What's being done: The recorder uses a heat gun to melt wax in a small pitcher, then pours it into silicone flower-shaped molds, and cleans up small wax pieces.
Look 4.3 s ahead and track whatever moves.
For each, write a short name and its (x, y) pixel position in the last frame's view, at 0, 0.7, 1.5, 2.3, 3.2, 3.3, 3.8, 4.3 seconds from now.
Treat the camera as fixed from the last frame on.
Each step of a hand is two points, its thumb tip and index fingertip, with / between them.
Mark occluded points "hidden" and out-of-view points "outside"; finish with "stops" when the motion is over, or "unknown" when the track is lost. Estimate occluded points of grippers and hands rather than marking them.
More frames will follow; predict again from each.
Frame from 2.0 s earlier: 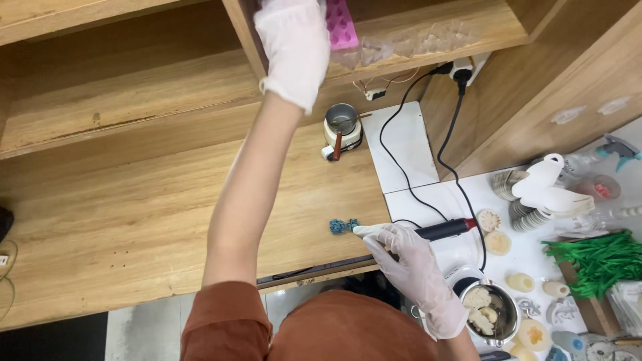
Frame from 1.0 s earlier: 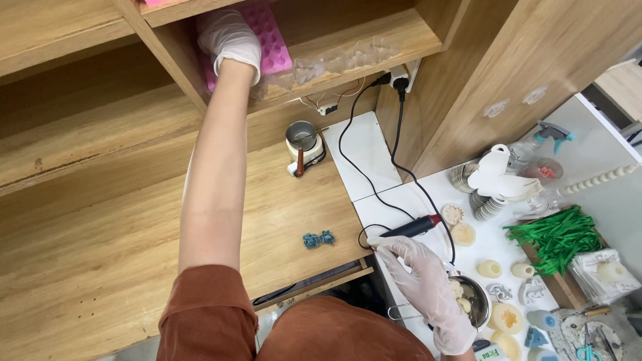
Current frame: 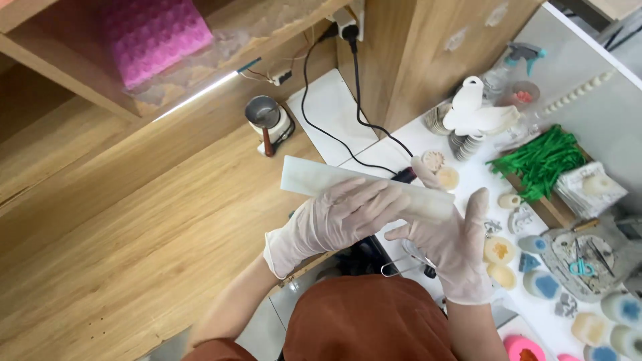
long translucent white silicone mold: (363, 190) (359, 200) (410, 245) (413, 245) (260, 218) (265, 216) (283, 213) (286, 234)
left hand: (378, 217)/(402, 196) (353, 203)/(362, 191) (413, 264)/(404, 231) (420, 267)/(411, 243) (275, 226)/(271, 217) (277, 224)/(274, 216) (281, 215)/(285, 208) (280, 240)/(280, 214)
right hand: (486, 192)/(412, 163) (385, 259)/(376, 222) (427, 301)/(426, 258) (417, 293)/(418, 263) (279, 259)/(283, 249) (287, 253)/(284, 247) (314, 241)/(311, 242) (311, 237)/(315, 242)

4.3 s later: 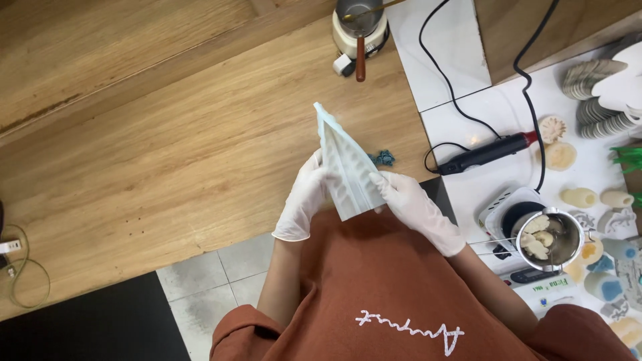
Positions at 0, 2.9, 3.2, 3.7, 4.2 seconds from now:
long translucent white silicone mold: (347, 168) (198, 163) stops
pink rectangular silicone mold: hidden outside (252, 251) (236, 181) (247, 142)
left hand: (336, 173)/(340, 147) (274, 150)/(322, 127) (225, 232)/(308, 174) (238, 166)/(244, 157) (246, 152)/(239, 138)
right hand: (372, 177)/(370, 184) (589, 322)/(542, 244) (418, 254)/(400, 219) (279, 183)/(274, 170) (291, 176)/(295, 164)

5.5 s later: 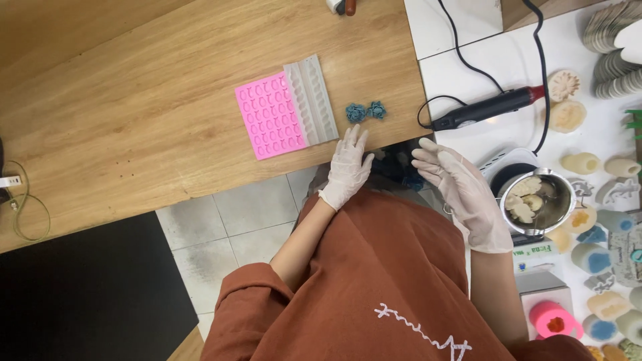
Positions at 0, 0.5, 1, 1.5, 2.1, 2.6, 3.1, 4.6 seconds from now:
left hand: (370, 156)/(364, 130) (405, 155)/(408, 131) (481, 239)/(501, 229) (535, 282)/(543, 282) outside outside outside outside
right hand: (442, 153)/(422, 145) (524, 140)/(494, 124) outside outside outside outside outside outside

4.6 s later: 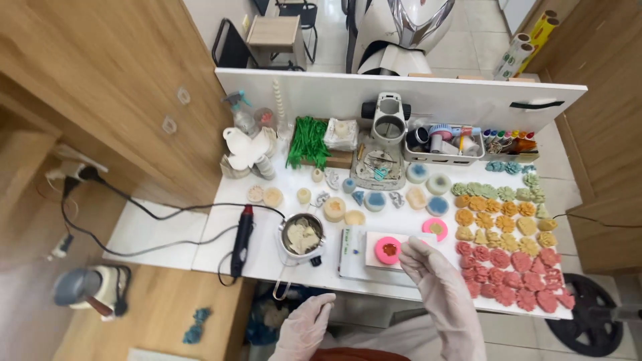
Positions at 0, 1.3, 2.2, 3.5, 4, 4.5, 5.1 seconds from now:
left hand: (329, 307)/(332, 298) (261, 254)/(281, 260) (259, 250)/(278, 259) (258, 250)/(278, 259) stops
right hand: (434, 255)/(412, 243) (281, 225)/(280, 214) (277, 216)/(282, 216) (278, 219)/(274, 211) (279, 221)/(275, 212) (282, 225)/(273, 213) (277, 222)/(275, 212)

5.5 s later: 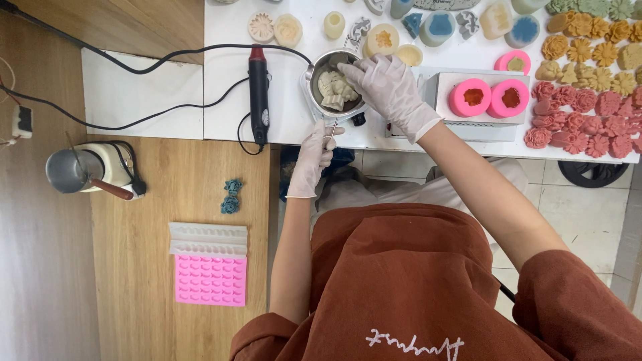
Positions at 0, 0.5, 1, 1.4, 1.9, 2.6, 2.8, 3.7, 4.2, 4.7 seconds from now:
round pink mold with red-brown wax: (510, 97) (510, 97) (510, 97) (510, 97) (510, 97) (510, 97) (510, 97) (508, 98) (507, 103) (527, 86)
left hand: (319, 120)/(342, 132) (320, 118)/(341, 128) (321, 121)/(324, 126) (344, 131)/(321, 116) (435, 160)/(432, 132) (460, 130)/(460, 90) (483, 106)/(482, 57) (508, 113)/(524, 56) (500, 114)/(522, 65) (518, 101)/(543, 50)
right hand: (354, 82)/(344, 64) (366, 75)/(367, 66) (416, 132)/(422, 105) (483, 171)/(499, 147) (482, 162)/(530, 129) (512, 130)/(571, 78) (512, 126)/(549, 62) (548, 69)/(528, 75) (526, 114)/(541, 74) (542, 103)/(558, 57)

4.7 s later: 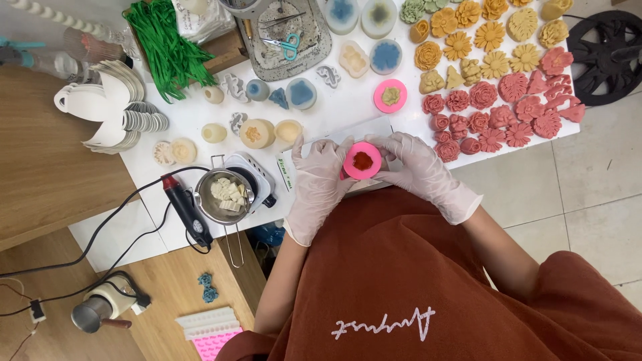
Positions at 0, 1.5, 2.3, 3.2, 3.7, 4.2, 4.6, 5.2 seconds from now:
round pink mold with red-brown wax: (362, 160) (357, 104) stops
round pink mold with amber wax: (326, 182) (326, 182) (326, 182) (326, 182) (330, 181) (334, 182) (355, 173) (371, 165)
left hand: (357, 179)/(351, 136) (343, 114)/(341, 87) (348, 121)/(345, 92) (294, 158)/(288, 147) (327, 206)/(307, 167) (336, 199)/(317, 164) (351, 194)/(336, 155) (359, 186)/(337, 136)
right hand: (375, 177)/(365, 140) (367, 118)/(362, 88) (388, 115)/(388, 82) (398, 134)/(399, 122) (380, 148)/(389, 112) (345, 195)/(334, 164) (362, 191)/(355, 156) (382, 186)/(378, 147)

